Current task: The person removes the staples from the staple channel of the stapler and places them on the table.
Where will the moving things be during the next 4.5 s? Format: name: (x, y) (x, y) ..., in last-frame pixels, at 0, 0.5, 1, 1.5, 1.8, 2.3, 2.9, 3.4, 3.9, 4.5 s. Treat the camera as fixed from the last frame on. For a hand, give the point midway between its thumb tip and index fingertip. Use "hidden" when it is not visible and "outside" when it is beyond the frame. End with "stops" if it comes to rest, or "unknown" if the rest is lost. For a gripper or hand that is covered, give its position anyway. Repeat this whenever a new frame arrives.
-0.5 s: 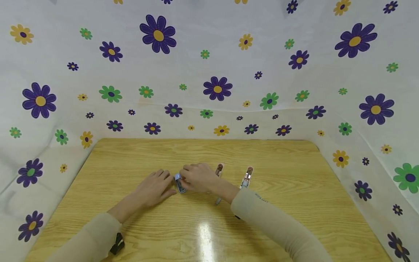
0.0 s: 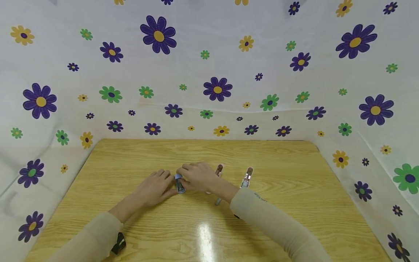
strip of staples: hidden hidden hidden (181, 185) (181, 185) (181, 185) (180, 186) (180, 186) (183, 182) (183, 200)
right hand: (181, 176) (183, 175) (187, 167) (193, 168) (188, 170) (186, 175) (183, 182) (183, 183) (188, 181) (186, 198)

